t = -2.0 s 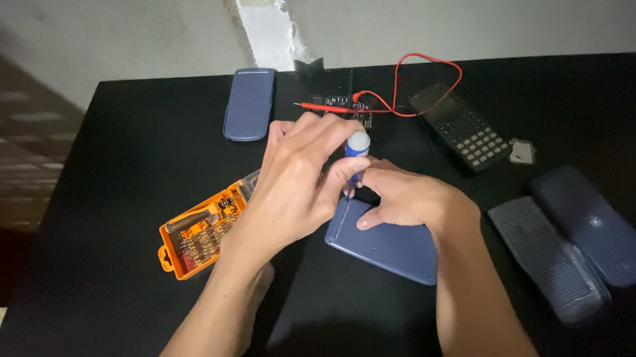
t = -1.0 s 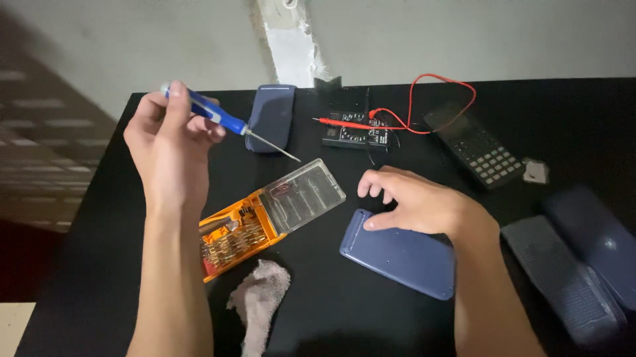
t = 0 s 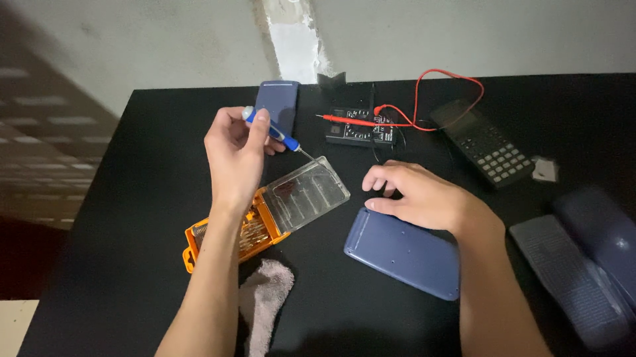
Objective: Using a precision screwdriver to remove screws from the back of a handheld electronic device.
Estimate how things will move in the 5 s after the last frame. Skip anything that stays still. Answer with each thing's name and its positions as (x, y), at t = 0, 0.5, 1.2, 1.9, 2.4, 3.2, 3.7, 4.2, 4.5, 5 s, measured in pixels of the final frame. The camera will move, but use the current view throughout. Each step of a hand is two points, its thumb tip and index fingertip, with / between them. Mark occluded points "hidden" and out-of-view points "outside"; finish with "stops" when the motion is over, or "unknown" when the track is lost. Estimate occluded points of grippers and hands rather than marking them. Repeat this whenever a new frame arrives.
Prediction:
blue precision screwdriver: (281, 136) (278, 136) (283, 127) (293, 129) (299, 130) (307, 131) (309, 131) (263, 117) (231, 109) (288, 147)
blue calculator with screw holes in its back: (405, 253) (405, 253) (405, 253) (405, 253) (405, 253) (405, 253) (405, 253) (405, 253) (405, 253) (385, 245)
left hand: (263, 114)/(260, 113) (258, 110)/(256, 111) (240, 92)/(250, 96) (257, 92)/(255, 99) (267, 95)/(263, 103) (286, 101)/(276, 105) (291, 104)/(280, 105) (232, 80)/(221, 82) (182, 63)/(175, 65) (276, 105)/(255, 106)
right hand: (372, 204)/(365, 191) (372, 204)/(369, 194) (365, 190)/(355, 163) (359, 185)/(361, 190) (360, 187)/(361, 190) (360, 188)/(360, 187) (359, 195)/(356, 181) (372, 211)/(362, 182) (390, 191)/(385, 182) (364, 258)/(361, 217)

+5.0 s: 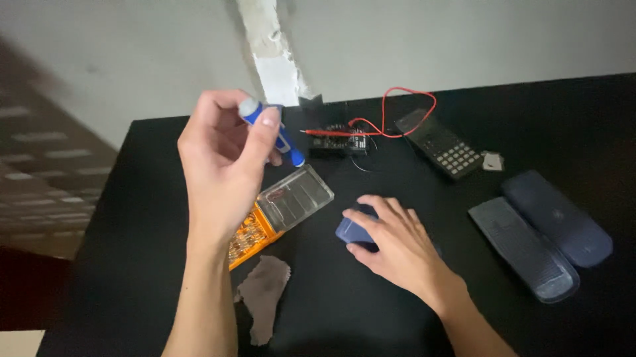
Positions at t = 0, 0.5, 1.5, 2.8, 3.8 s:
blue precision screwdriver: (283, 144) (350, 168) (357, 174) (366, 183) (364, 185)
blue calculator with screw holes in its back: (370, 235) (386, 265) (388, 266) (391, 261) (391, 261)
left hand: (273, 113)/(256, 115) (359, 154)/(342, 153) (368, 163)/(353, 159) (379, 181)/(364, 177) (388, 180)/(372, 168)
right hand: (353, 250)/(347, 214) (362, 242)/(372, 210) (362, 243)/(374, 215) (370, 235)/(379, 198) (361, 211)/(367, 183)

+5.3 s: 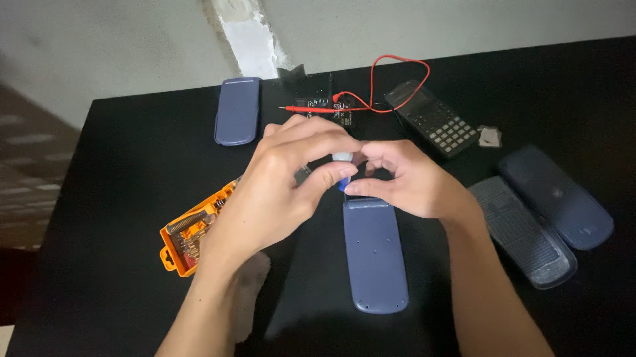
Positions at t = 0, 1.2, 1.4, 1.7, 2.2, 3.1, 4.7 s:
left hand: (353, 164)/(363, 159) (364, 170)/(351, 137) (365, 164)/(349, 161) (356, 164)/(360, 160) (365, 178)/(349, 153) (363, 174)/(357, 155) unknown

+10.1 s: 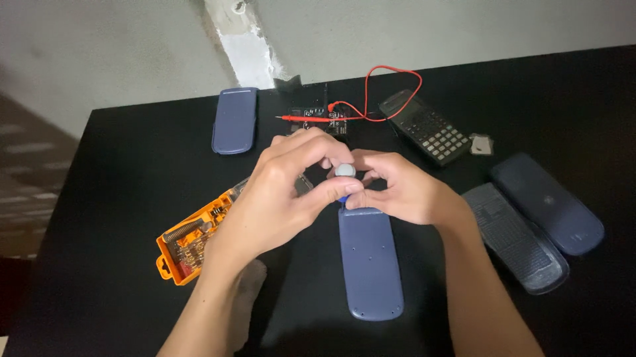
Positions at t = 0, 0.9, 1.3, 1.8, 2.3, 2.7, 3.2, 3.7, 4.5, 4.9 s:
left hand: (357, 182)/(347, 174) (357, 191)/(360, 171) (352, 182)/(355, 173) (346, 182)/(362, 174) (358, 189)/(351, 176) (348, 180)/(358, 172) (354, 189)/(367, 170) (352, 182)/(361, 174) stops

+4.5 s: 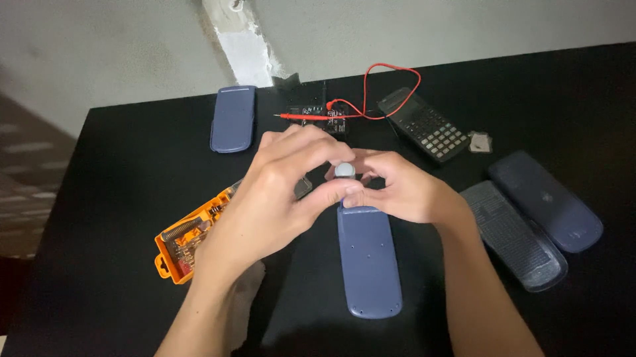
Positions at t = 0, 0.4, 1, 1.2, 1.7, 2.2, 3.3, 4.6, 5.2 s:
left hand: (356, 187)/(353, 170) (349, 179)/(356, 172) (342, 178)/(361, 168) (345, 181)/(361, 172) (351, 180)/(349, 170) (346, 176)/(357, 171) (352, 178)/(349, 174) (355, 179)/(351, 175) (346, 176)/(359, 173)
right hand: (340, 199)/(328, 182) (345, 202)/(334, 187) (342, 204)/(333, 186) (343, 202)/(338, 191) (342, 205)/(334, 186) stops

